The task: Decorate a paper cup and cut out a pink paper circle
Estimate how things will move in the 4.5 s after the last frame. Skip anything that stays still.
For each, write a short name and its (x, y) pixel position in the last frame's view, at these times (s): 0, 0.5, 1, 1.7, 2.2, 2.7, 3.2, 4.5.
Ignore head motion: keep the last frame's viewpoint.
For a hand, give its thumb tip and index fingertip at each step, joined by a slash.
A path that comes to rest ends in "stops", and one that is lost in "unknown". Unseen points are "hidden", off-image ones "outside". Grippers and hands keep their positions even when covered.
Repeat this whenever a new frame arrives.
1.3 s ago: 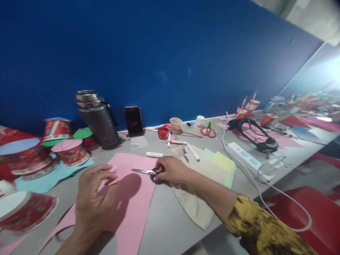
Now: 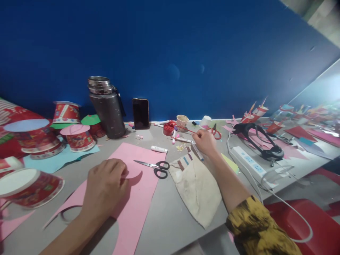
pink paper circle: (125, 174) (133, 178) (131, 182) (126, 180) (134, 172) (123, 183) hidden hidden
white marker with blue end: (198, 152) (197, 152) (197, 151) (197, 150) (184, 148) (157, 146) (149, 155) (146, 158)
left hand: (121, 175)/(124, 177) (122, 181)/(128, 181) (124, 182)/(128, 184) (121, 180)/(126, 183) (124, 177)/(131, 177) (120, 180)/(125, 182) (121, 180)/(126, 182) (129, 182)/(122, 178)
right hand: (194, 134)/(196, 141) (185, 139)/(188, 144) (192, 149)/(198, 148) (195, 151)/(197, 146) (184, 146)/(178, 140) (155, 140)/(153, 145) (146, 155)/(148, 157) (144, 160)/(144, 163)

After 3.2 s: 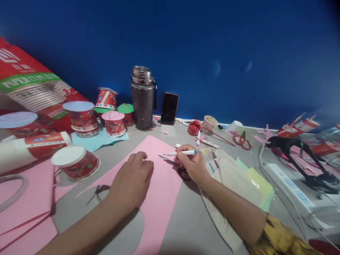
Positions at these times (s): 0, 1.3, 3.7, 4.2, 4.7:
white marker with blue end: (181, 153) (177, 156) (268, 153) (297, 134) (181, 145)
yellow paper sheet: (260, 183) (260, 183) (256, 171) (244, 139) (154, 175)
right hand: (176, 152)/(176, 154) (172, 156)/(172, 159) (265, 165)/(257, 156) (267, 139)/(271, 128) (169, 159)/(171, 152)

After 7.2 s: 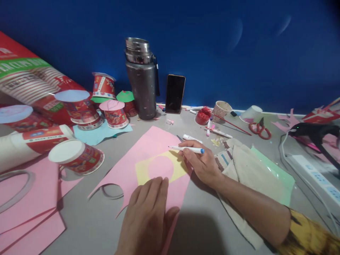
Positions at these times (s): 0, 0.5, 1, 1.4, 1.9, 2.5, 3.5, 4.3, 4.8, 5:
white marker with blue end: (187, 149) (175, 165) (171, 169) (170, 171) (169, 171) (169, 172) (171, 169) stops
right hand: (183, 149)/(178, 148) (171, 166)/(168, 164) (168, 171)/(166, 170) (167, 174)/(163, 175) (165, 175)/(162, 174) (166, 177)/(161, 175) (168, 171)/(165, 171) (165, 174)/(163, 171) stops

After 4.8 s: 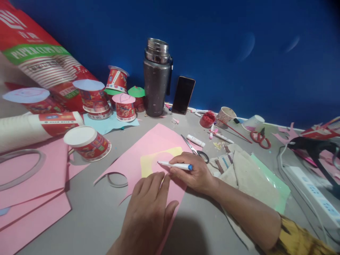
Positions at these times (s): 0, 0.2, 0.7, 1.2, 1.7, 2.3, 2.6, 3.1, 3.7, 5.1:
right hand: (171, 168)/(168, 166) (170, 168)/(168, 165) (171, 166)/(169, 163) (169, 166)/(168, 162) (168, 171)/(167, 166) (172, 166)/(173, 163) (170, 166)/(171, 162) (173, 164)/(174, 163) (171, 162)/(171, 159) (171, 159)/(172, 157)

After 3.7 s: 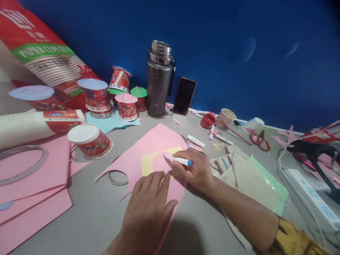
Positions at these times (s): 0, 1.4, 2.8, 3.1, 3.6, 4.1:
white marker with blue end: (178, 159) (179, 159) (182, 156) (185, 154) (176, 161) (174, 162)
right hand: (171, 161)/(172, 159) (171, 159)/(173, 157) (177, 156)/(178, 155) (181, 153)/(181, 152) (170, 162)/(171, 162) (167, 164)/(168, 163)

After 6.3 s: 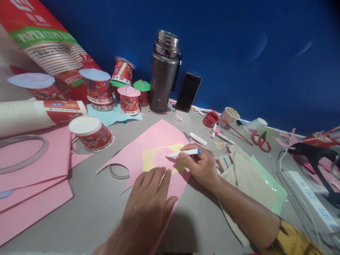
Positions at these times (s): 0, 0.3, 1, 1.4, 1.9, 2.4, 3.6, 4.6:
white marker with blue end: (184, 153) (182, 154) (185, 151) (186, 150) (188, 147) (187, 148) (190, 144) (180, 155)
right hand: (180, 153)/(180, 154) (179, 153)/(179, 155) (183, 149)/(182, 154) (183, 148)/(183, 152) (185, 146)/(185, 150) (184, 145)/(184, 149) (185, 144)/(186, 146) (175, 154)/(175, 155)

